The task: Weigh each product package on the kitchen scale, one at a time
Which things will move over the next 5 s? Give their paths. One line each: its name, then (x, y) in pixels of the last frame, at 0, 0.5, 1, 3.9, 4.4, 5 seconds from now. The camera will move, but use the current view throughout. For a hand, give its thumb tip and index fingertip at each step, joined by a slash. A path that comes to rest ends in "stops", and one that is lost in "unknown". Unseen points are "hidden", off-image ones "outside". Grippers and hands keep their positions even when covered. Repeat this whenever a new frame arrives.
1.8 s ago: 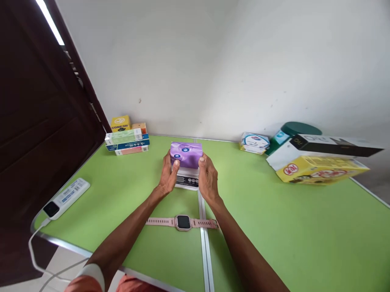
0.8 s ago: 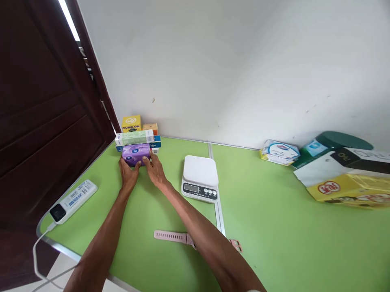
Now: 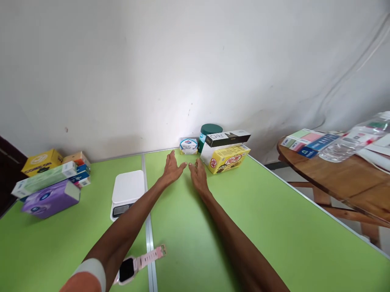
white and blue soap box: (189, 144) (191, 143) (190, 150) (128, 187) stops
white and yellow soap box: (188, 152) (191, 151) (190, 158) (182, 187) stops
left hand: (187, 163)/(175, 150) (189, 154)/(184, 138) (184, 158)/(181, 148) (107, 191)/(117, 185) (108, 191)/(116, 185) (131, 196)/(117, 179)
right hand: (189, 162)/(194, 156) (189, 153)/(198, 145) (191, 159)/(195, 152) (147, 188)/(144, 189) (146, 189)/(144, 190) (145, 190)/(146, 180)

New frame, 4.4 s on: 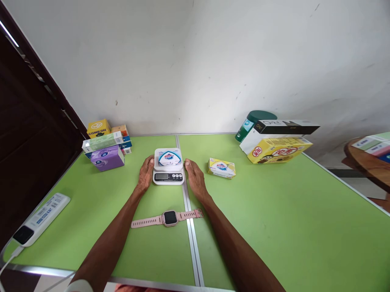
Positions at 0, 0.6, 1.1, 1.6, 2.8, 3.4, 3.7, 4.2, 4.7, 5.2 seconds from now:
white and blue soap box: (169, 159) (169, 159) (170, 157) (139, 157) (128, 159) stops
white and yellow soap box: (222, 168) (222, 168) (222, 168) (222, 168) (222, 168) (224, 167) (207, 158) (165, 158) stops
left hand: (153, 158)/(155, 157) (170, 167)/(157, 151) (171, 166)/(165, 153) (139, 162)/(132, 157) (153, 155)/(155, 150) (221, 176)/(216, 157) (201, 166)/(197, 146) (163, 164)/(158, 150) (162, 166)/(152, 154) (162, 169)/(153, 155)
right hand: (188, 162)/(182, 165) (186, 164)/(184, 157) (175, 168)/(175, 155) (184, 167)/(183, 159) (179, 170)/(173, 161) (234, 167)/(231, 164) (218, 163)/(216, 154) (170, 162)/(172, 153) (181, 159)/(180, 154) (181, 160)/(180, 154)

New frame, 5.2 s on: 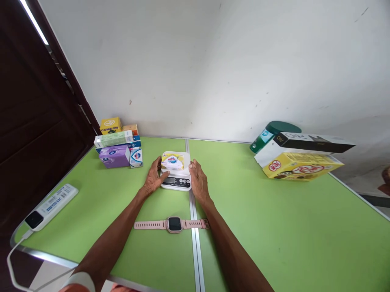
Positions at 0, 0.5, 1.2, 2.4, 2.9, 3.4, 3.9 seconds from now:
white and yellow soap box: (172, 161) (172, 161) (158, 158) (131, 153) stops
yellow snack box: (301, 166) (301, 166) (301, 166) (301, 166) (301, 166) (290, 165) (280, 164)
left hand: (169, 171)/(162, 156) (171, 171)/(160, 154) (158, 164)/(151, 154) (162, 157)/(158, 148) (249, 195)/(249, 182) (269, 181)/(255, 158) (271, 173)/(246, 147)
right hand: (191, 164)/(190, 158) (190, 165)/(189, 158) (186, 166)/(187, 159) (189, 164)/(187, 158) (330, 183)/(323, 184) unknown

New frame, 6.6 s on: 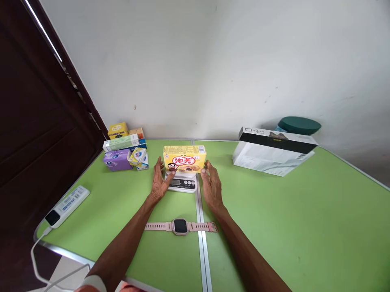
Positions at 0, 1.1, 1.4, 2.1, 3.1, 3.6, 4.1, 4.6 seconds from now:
yellow snack box: (185, 159) (117, 175) (114, 174) (116, 167) stops
long black and white box: (277, 140) (277, 140) (277, 140) (277, 140) (272, 136) (182, 161) (182, 164) (182, 166)
left hand: (174, 171)/(160, 157) (124, 179)/(100, 179) (129, 181)/(96, 180) (129, 175)/(99, 171) (251, 138)/(243, 122) (169, 165)/(164, 153) unknown
right hand: (203, 170)/(203, 160) (129, 186)/(132, 175) (129, 186)/(129, 175) (260, 166)/(270, 155) (274, 143)/(289, 131) (192, 167)/(194, 158) unknown

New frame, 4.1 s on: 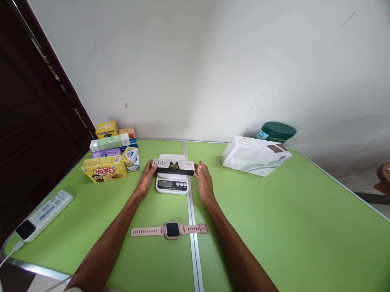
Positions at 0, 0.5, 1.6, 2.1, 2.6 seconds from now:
long black and white box: (174, 165) (173, 167) (173, 167) (124, 147) (105, 150)

